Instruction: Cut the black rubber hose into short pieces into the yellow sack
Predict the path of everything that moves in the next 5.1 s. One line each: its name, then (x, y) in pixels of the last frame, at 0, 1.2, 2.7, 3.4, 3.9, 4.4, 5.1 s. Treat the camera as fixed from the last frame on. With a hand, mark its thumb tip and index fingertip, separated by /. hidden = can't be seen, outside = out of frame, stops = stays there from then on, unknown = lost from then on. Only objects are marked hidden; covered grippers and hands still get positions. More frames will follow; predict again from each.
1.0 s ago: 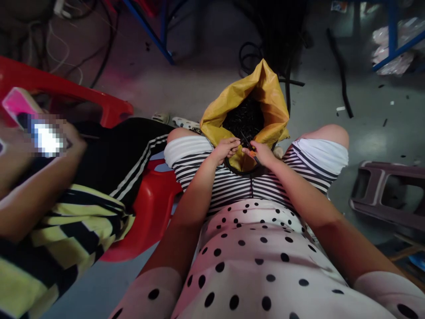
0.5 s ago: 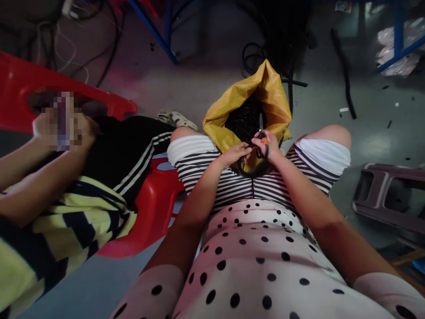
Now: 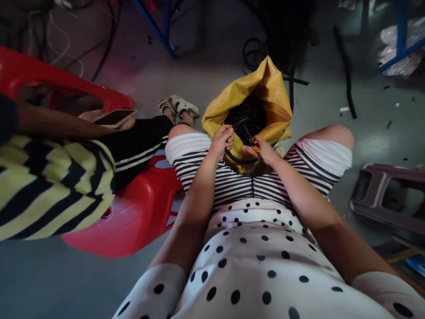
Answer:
orange and black scissors: (255, 147) (256, 146) (253, 153) (267, 137) (253, 147) (253, 148) (254, 152)
black rubber hose: (235, 160) (234, 164) (235, 168) (249, 168) (235, 160) (235, 163) (236, 169)
left hand: (236, 126)/(231, 129) (235, 130)/(232, 134) (244, 139)/(240, 142) (254, 147)/(249, 151) (238, 129)/(237, 135) (240, 131)/(238, 138) (245, 140)/(241, 145)
right hand: (240, 148)/(252, 146) (241, 147)/(253, 148) (241, 150)/(249, 153) (252, 133)/(256, 133) (241, 152)/(250, 150) (241, 152)/(249, 150) (240, 152)/(251, 155)

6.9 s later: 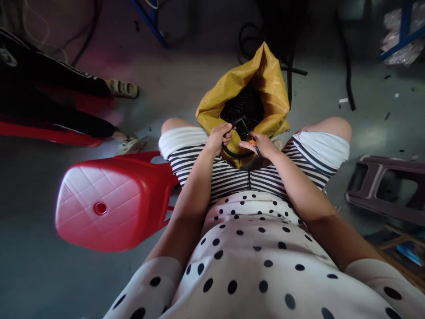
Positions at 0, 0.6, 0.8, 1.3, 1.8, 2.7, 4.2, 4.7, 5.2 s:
orange and black scissors: (251, 140) (252, 141) (252, 144) (252, 142) (251, 144) (251, 144) (247, 130) (244, 135) (246, 138)
black rubber hose: (231, 154) (231, 157) (231, 159) (231, 161) (232, 162) (231, 161) (230, 143) (216, 119) (227, 150)
left hand: (233, 123)/(234, 129) (237, 127)/(235, 133) (239, 131)/(236, 135) (237, 132)/(234, 135) (240, 136)/(236, 139) (239, 133)/(233, 136) (219, 112)/(224, 121) (207, 96)/(211, 102) (225, 115)/(221, 118)
right hand: (238, 144)/(248, 144) (240, 141)/(248, 145) (238, 144)/(247, 146) (240, 143)/(248, 147) (241, 144)/(247, 145) (243, 142)/(248, 143) (242, 140)/(245, 126) (236, 138)/(245, 125) (237, 142)/(246, 133)

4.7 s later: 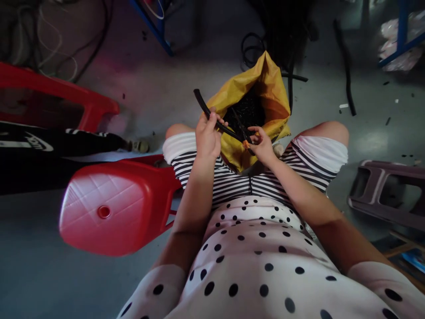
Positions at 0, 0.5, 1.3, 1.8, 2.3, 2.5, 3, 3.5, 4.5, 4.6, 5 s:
orange and black scissors: (246, 140) (248, 143) (249, 144) (250, 143) (255, 141) (254, 140) (255, 139) (254, 141) (251, 148) stops
black rubber hose: (219, 125) (229, 155) (232, 159) (232, 161) (235, 158) (235, 157) (234, 160) (234, 156) (233, 160) stops
left hand: (210, 103)/(214, 109) (227, 121)/(223, 123) (233, 132)/(233, 130) (236, 133)/(236, 132) (238, 131)/(235, 131) (238, 134)/(237, 131) (240, 141)/(244, 132) (240, 135)/(240, 128) (239, 136)/(242, 134) (239, 137)/(242, 134) (242, 142)/(245, 139)
right hand: (238, 143)/(247, 131) (239, 147)/(247, 137) (239, 146)/(250, 145) (239, 144)/(252, 143) (245, 142)/(255, 142) (242, 142)/(255, 142) (243, 137)/(254, 142) (243, 143)/(255, 143) (241, 148)/(251, 148) stops

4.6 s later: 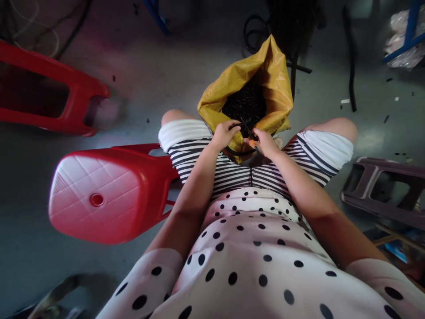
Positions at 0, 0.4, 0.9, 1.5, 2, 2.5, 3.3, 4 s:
orange and black scissors: (252, 140) (251, 140) (260, 127) (253, 134) (255, 134) (255, 136) (255, 140) (262, 128)
black rubber hose: (232, 152) (233, 152) (241, 156) (233, 147) (235, 148) (234, 149) (233, 150) (234, 143)
left hand: (239, 128)/(243, 125) (242, 133)/(245, 130) (250, 138)/(251, 131) (239, 117)/(238, 122) (243, 123)/(241, 124) (242, 127)/(241, 127) (240, 129)/(242, 126) (237, 114)/(234, 120)
right hand: (240, 140)/(251, 139) (241, 140)/(250, 138) (246, 123)/(254, 121) (240, 137)/(250, 134) (242, 133)/(251, 133) (241, 134)/(253, 136) (240, 135)/(253, 140) (249, 123)/(257, 127)

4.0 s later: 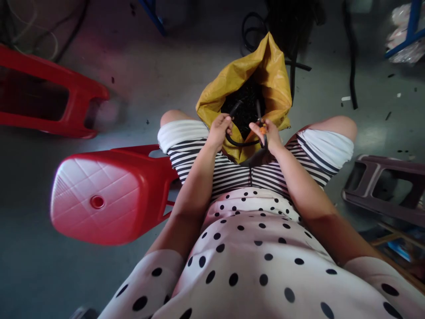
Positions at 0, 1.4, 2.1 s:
orange and black scissors: (262, 128) (255, 138) (254, 139)
left hand: (236, 113)/(233, 120) (240, 124)/(238, 123) (240, 128)/(241, 125)
right hand: (248, 123)/(256, 126) (239, 136)/(253, 141) (239, 138)/(252, 143)

